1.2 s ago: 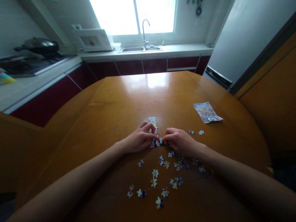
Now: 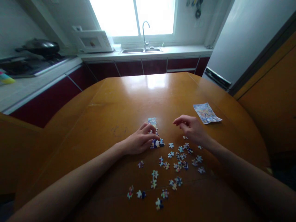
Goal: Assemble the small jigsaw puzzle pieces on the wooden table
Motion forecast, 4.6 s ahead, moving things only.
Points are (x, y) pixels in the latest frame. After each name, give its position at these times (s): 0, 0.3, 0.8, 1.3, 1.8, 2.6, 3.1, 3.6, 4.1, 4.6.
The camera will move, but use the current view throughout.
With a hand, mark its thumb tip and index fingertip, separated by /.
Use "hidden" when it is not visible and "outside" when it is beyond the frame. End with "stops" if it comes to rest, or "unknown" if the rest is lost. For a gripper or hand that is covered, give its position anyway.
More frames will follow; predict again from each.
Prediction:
blue and white patterned puzzle piece: (161, 162) (161, 162) (161, 162) (161, 163) (162, 138) stops
left hand: (152, 141)/(160, 141) (152, 136)/(158, 133) (152, 135)/(158, 133) (152, 135)/(157, 135) (152, 135)/(157, 136) (152, 136)/(156, 140) (151, 137)/(156, 140) (152, 138)/(160, 140) stops
right hand: (180, 124)/(174, 126) (191, 117)/(184, 117) (191, 116)/(185, 117) (163, 162)/(161, 166) (165, 139)/(164, 141) (162, 137)/(160, 140) (161, 137)/(159, 140) (162, 137)/(161, 140) (164, 138)/(161, 143) (164, 138)/(162, 144)

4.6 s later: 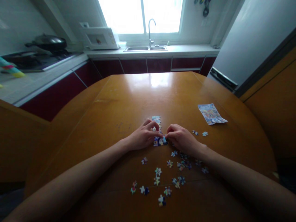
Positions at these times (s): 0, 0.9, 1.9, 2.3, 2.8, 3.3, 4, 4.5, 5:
right hand: (168, 136)/(166, 142) (171, 135)/(165, 137) (211, 105)/(206, 104) (211, 105)/(206, 104) (208, 107)/(203, 106) (207, 107)/(202, 107) (200, 114)/(196, 115) (196, 122)/(191, 123) (170, 187)/(174, 186)

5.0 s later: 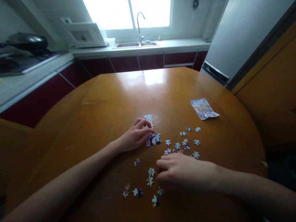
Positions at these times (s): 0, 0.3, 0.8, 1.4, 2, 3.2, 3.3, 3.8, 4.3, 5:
pastel multicolored puzzle piece: (161, 191) (159, 190) (159, 158) (159, 126) (155, 130) stops
right hand: (162, 187)/(167, 186) (160, 193)/(166, 192) (162, 155)/(161, 159) (159, 125)/(157, 124) (156, 130)/(153, 131) (157, 130)/(155, 131) (158, 126)/(156, 127) (165, 120)/(160, 121) (160, 130)/(158, 135) (159, 129)/(157, 134)

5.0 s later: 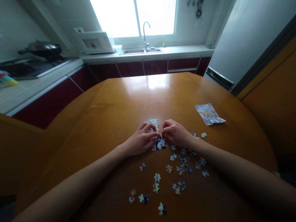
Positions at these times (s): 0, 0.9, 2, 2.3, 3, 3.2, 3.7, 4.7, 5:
dark multicolored puzzle piece: (182, 158) (182, 158) (182, 158) (182, 158) (182, 158) (182, 158) (171, 144) (164, 148) (168, 138)
left hand: (155, 139)/(161, 138) (156, 139)/(162, 138) (155, 137)/(159, 136) (155, 137)/(158, 137) (155, 138)/(158, 138) (155, 137)/(159, 137) (161, 147)/(163, 140) (161, 150)/(162, 146) (154, 135)/(159, 131)
right hand: (165, 133)/(162, 138) (166, 128)/(164, 134) (182, 152)/(179, 155) (182, 154)/(182, 159) (184, 156)/(182, 160) (185, 155)/(184, 159) (173, 144)/(173, 145) (168, 150)/(166, 151) (172, 141)/(170, 142)

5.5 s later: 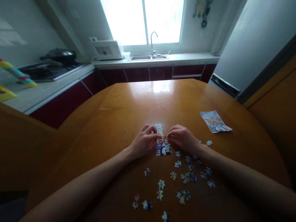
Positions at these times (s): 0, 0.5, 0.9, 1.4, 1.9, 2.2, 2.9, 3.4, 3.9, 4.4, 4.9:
right hand: (169, 137)/(167, 140) (168, 139)/(167, 143) (172, 136)/(167, 138) (172, 137)/(169, 141) (172, 138)/(168, 142) (171, 138)/(168, 141) (171, 137)/(168, 141) (171, 138)/(167, 140) (172, 137)/(167, 140) (183, 127)/(179, 130) (182, 128)/(179, 131)

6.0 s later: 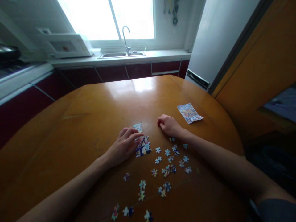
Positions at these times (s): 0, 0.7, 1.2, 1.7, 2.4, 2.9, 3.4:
right hand: (161, 124)/(159, 127) (166, 121)/(161, 121) stops

